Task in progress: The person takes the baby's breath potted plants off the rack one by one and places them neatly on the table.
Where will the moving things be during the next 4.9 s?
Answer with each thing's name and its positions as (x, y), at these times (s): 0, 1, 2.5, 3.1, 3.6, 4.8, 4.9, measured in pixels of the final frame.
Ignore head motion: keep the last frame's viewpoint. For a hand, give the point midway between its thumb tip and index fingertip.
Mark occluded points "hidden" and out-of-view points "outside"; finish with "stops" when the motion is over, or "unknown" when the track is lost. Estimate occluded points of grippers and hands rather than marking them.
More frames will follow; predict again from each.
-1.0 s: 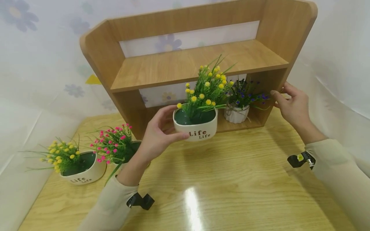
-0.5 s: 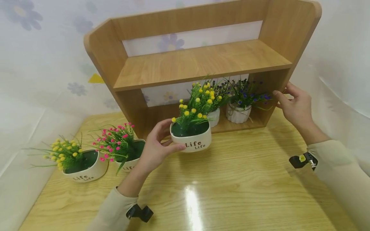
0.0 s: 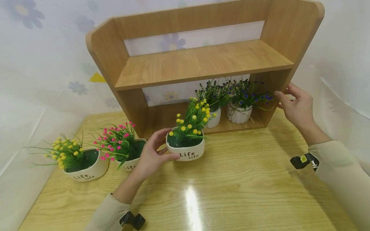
yellow flower plant in oval white pot: (187, 135) (182, 145) (178, 145) stops
left hand: (177, 142) (172, 152) (170, 151) (167, 153) (158, 162) (126, 113) (121, 106)

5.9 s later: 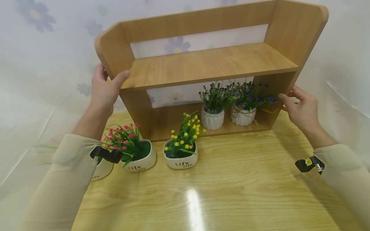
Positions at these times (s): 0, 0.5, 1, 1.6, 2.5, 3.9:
left hand: (124, 65) (125, 73) stops
right hand: (283, 93) (282, 94) (283, 93) (298, 89) (231, 124) (214, 109)

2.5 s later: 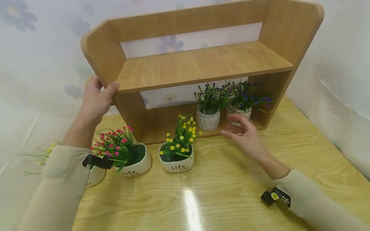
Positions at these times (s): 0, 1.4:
right hand: (227, 124) (210, 110)

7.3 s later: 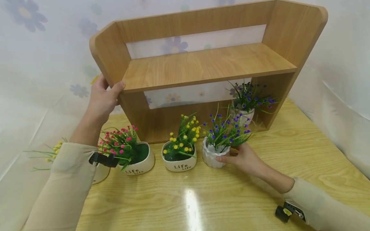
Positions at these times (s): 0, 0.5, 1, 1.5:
right hand: (220, 147) (227, 145) (251, 130) (260, 120)

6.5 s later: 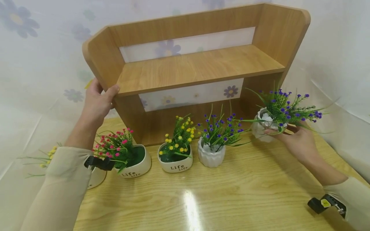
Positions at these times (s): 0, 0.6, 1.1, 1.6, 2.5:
purple flower plant in white pot with twine: (273, 119) (287, 121) (284, 126) (274, 133) (259, 138)
right hand: (275, 123) (288, 126) (287, 130) (277, 137) (263, 149)

